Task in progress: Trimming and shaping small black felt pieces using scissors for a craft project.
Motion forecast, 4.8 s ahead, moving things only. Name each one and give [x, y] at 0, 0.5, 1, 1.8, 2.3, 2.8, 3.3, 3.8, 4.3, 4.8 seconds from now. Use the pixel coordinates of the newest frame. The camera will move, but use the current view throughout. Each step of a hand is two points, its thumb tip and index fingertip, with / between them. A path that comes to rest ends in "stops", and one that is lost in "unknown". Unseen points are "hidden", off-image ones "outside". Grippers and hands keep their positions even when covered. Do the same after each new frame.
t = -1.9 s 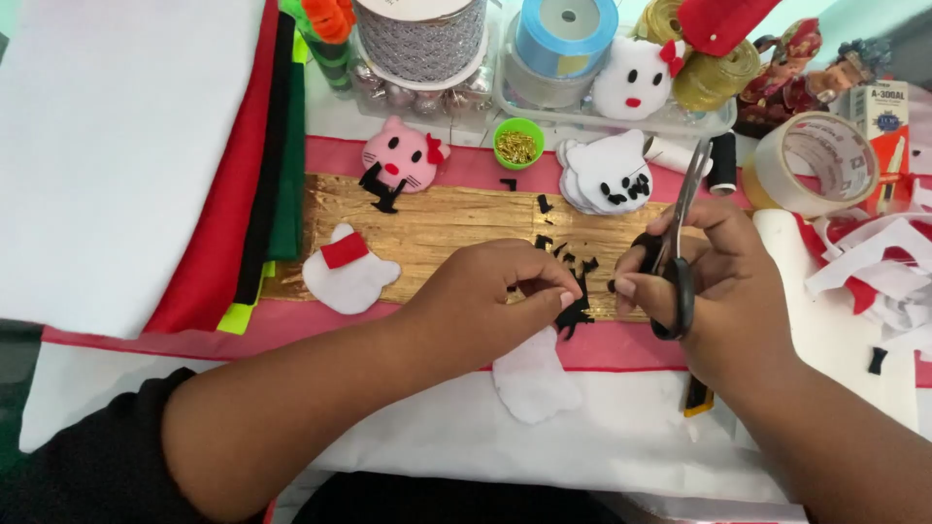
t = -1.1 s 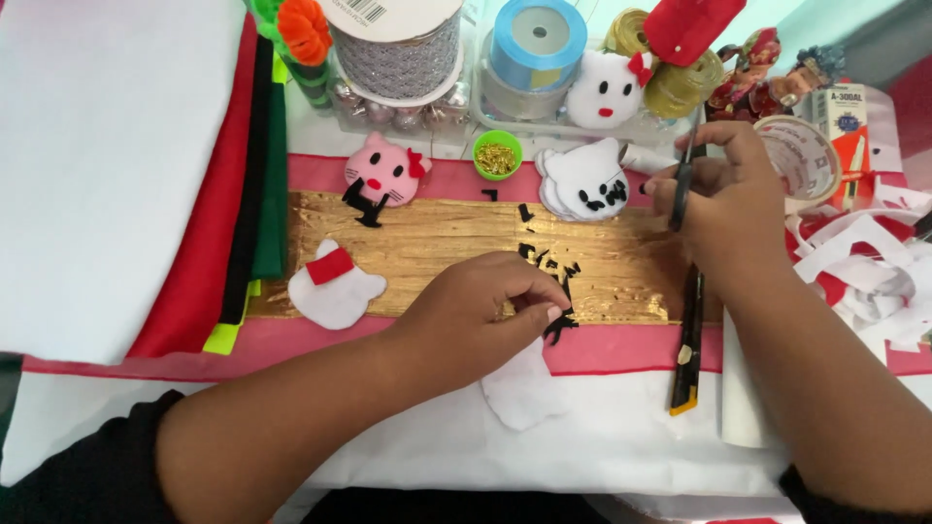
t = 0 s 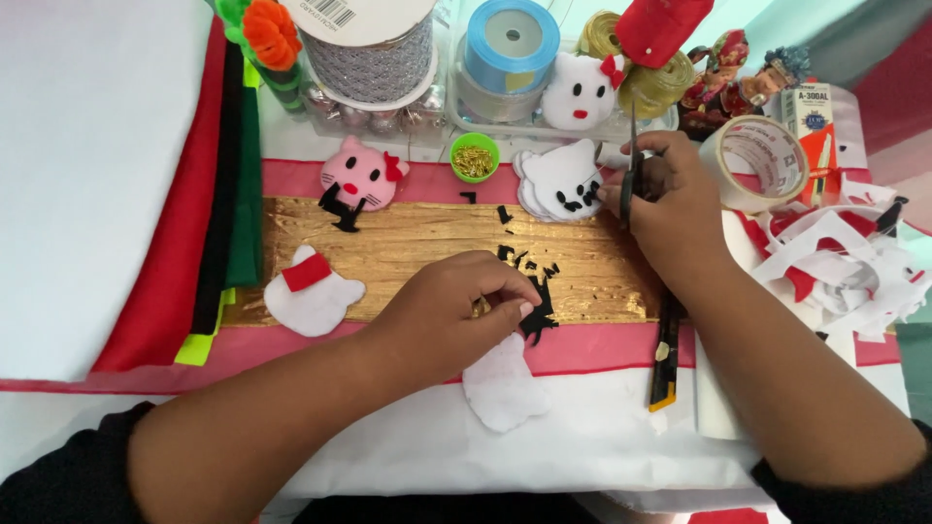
black-handled scissors: [632, 169] [659, 159] [622, 211] [638, 165] [634, 180] [598, 251] [592, 262] [554, 300] [549, 298] [595, 277]
tiny black felt piece: hidden [609, 191] [571, 243] [602, 193] [585, 212] [546, 283] [540, 302] [542, 304] stops
left hand: [515, 307]/[534, 305] [515, 298]/[529, 296] [527, 292]/[543, 269] [544, 336]/[557, 315] [532, 312]/[545, 291] [536, 299]/[541, 287] [525, 305]/[532, 305] [528, 321]/[508, 335] [515, 324]/[516, 329] [538, 316]/[542, 305]
right hand: [606, 193]/[630, 154] [614, 181]/[648, 145] [573, 234]/[603, 187] [610, 183]/[632, 155] [591, 205]/[619, 162] [543, 279]/[581, 224] [536, 293]/[567, 240] [540, 315]/[545, 282] [537, 321]/[540, 281] [555, 304]/[577, 253]

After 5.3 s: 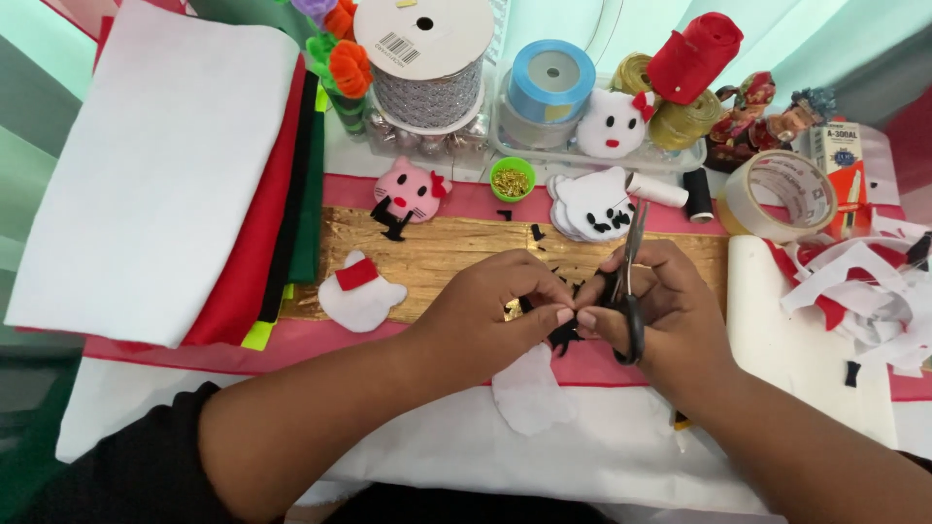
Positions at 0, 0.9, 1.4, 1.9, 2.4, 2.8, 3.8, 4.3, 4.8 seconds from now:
black-handled scissors: [626, 285] [619, 300] [582, 318] [572, 324] [570, 322] [572, 322] [616, 291] stops
tiny black felt piece: [575, 310] [573, 309] [535, 258] [533, 251] [533, 254] [531, 256] [539, 270] [568, 311] [569, 315]
left hand: [559, 310]/[566, 306] [561, 307]/[570, 297] [522, 261]/[526, 260] [520, 257]/[521, 261] [518, 258]/[523, 258] [516, 259]/[521, 261] [523, 272]/[529, 275] [552, 316]/[547, 328] [561, 309]/[567, 306]
right hand: [577, 313]/[605, 265] [581, 314]/[612, 277] [558, 349]/[560, 298] [550, 365]/[549, 320] [550, 360]/[550, 315] [553, 362]/[552, 315] [577, 317]/[596, 276] [576, 322]/[605, 284] [577, 324]/[610, 288]

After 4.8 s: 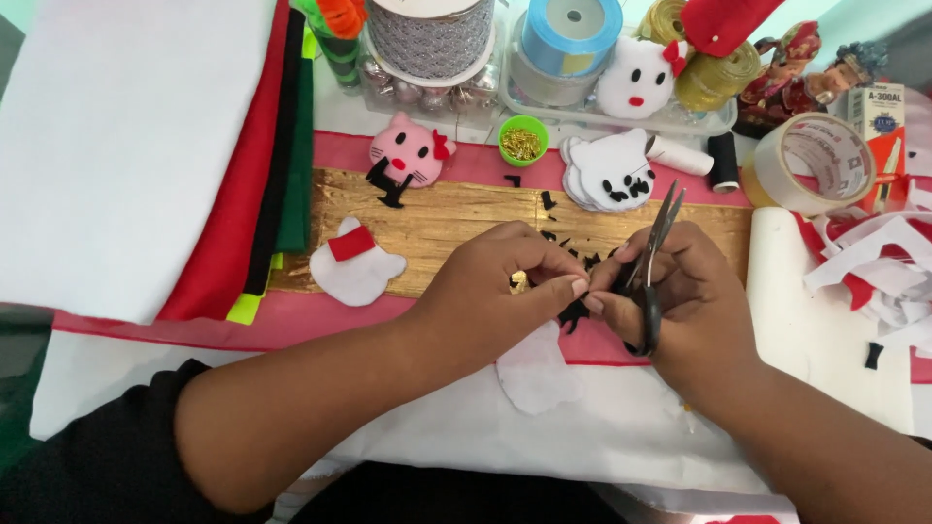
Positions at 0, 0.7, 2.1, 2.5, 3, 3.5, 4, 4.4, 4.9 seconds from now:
black-handled scissors: [645, 271] [663, 269] [672, 268] [649, 280] [641, 308] [634, 311] stops
tiny black felt piece: [585, 293] [596, 281] [600, 286] [579, 270] [558, 262] [555, 268] stops
left hand: [577, 286]/[584, 282] [581, 289]/[589, 284] [589, 291]/[588, 294] [562, 271]/[566, 277] [536, 266]/[544, 268] [532, 274]/[540, 279] [535, 282]/[539, 290] stops
right hand: [593, 302]/[631, 263] [600, 297]/[644, 256] [608, 291]/[654, 251] [611, 321]/[625, 269] [625, 356]/[609, 281] [629, 369]/[596, 290] stops

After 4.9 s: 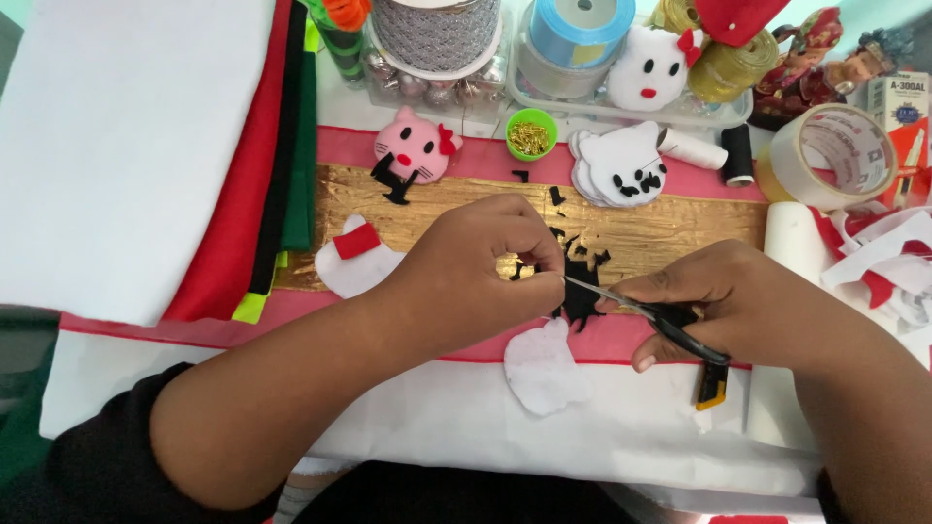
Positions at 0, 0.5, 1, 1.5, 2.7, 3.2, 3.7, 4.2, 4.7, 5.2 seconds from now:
black-handled scissors: [648, 313] [651, 312] [624, 313] [622, 313] [753, 153] [802, 144] [821, 129] [687, 195] [660, 214] [680, 195]
left hand: [547, 283]/[549, 291] [545, 284]/[546, 292] [573, 328]/[570, 336] [572, 321]/[569, 326] [551, 276]/[550, 286] [496, 246]/[523, 238] [501, 239]/[522, 233] [486, 201]/[520, 162] [481, 196]/[504, 203] [508, 225]/[565, 188]
right hand: [643, 370]/[608, 295] [647, 369]/[613, 292] [603, 325]/[599, 310] [611, 325]/[602, 299] [699, 174]/[731, 148] [724, 171]/[810, 92] [761, 150]/[823, 106] [665, 229]/[674, 169] [666, 249]/[647, 191] [663, 231]/[671, 176]

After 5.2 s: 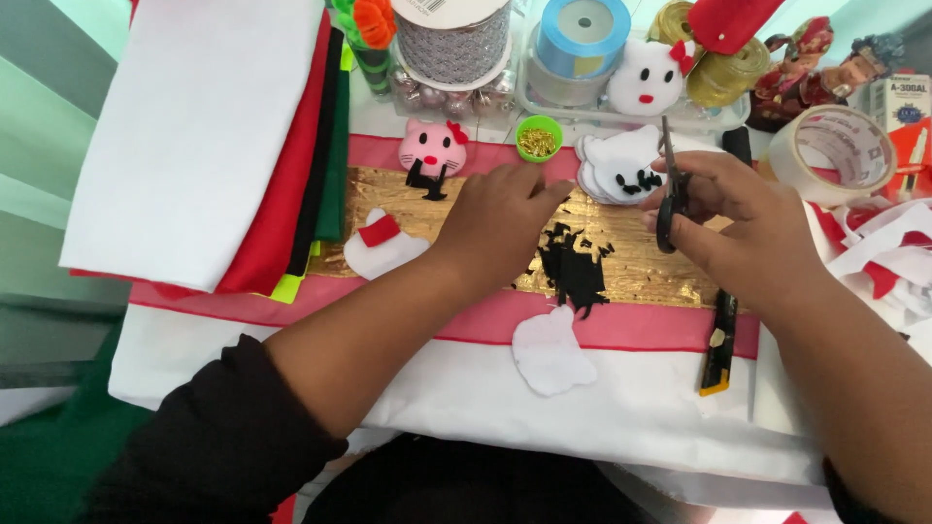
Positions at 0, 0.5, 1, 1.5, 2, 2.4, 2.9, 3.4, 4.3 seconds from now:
black-handled scissors: [671, 186] [671, 188] [634, 241] [623, 257] [605, 274] [597, 273] [601, 273] [604, 276] [596, 275]
left hand: [517, 221]/[569, 185] [542, 197]/[538, 208] [551, 226]/[563, 226] [563, 225]/[564, 217] [556, 221]/[556, 167] [557, 224]/[554, 165] [554, 222]/[549, 165] [557, 225]/[552, 166] [554, 231]/[554, 171]
right hand: [657, 220]/[662, 169] [660, 221]/[658, 172] [615, 286]/[612, 205] [612, 294]/[604, 226] [588, 318]/[585, 262] [586, 313]/[577, 260] [589, 315]/[581, 260] [594, 315]/[581, 264] [582, 314]/[577, 271]

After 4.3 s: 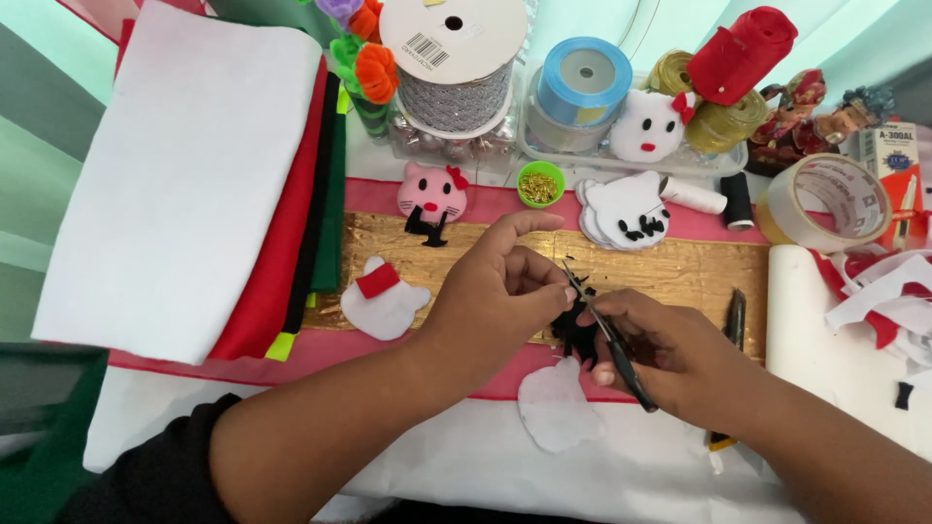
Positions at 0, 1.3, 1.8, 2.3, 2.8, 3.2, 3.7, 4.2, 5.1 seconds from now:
black-handled scissors: [604, 329] [605, 322] [609, 319] [619, 313] [616, 329] [615, 327] [615, 323] [614, 324] [611, 334]
left hand: [566, 294]/[563, 228] [573, 294]/[568, 233] [569, 289]/[572, 227] [557, 275]/[563, 221] [570, 292]/[575, 229] [573, 293]/[579, 232] [573, 294]/[580, 233] [565, 289]/[570, 226] [564, 285]/[564, 230]
right hand: [592, 371]/[584, 324] [594, 365]/[587, 310] [599, 360]/[592, 313] [606, 348]/[600, 312] [608, 372]/[598, 325] [610, 370]/[598, 324] [610, 367]/[598, 322] [610, 366]/[596, 322] [604, 373]/[592, 331]

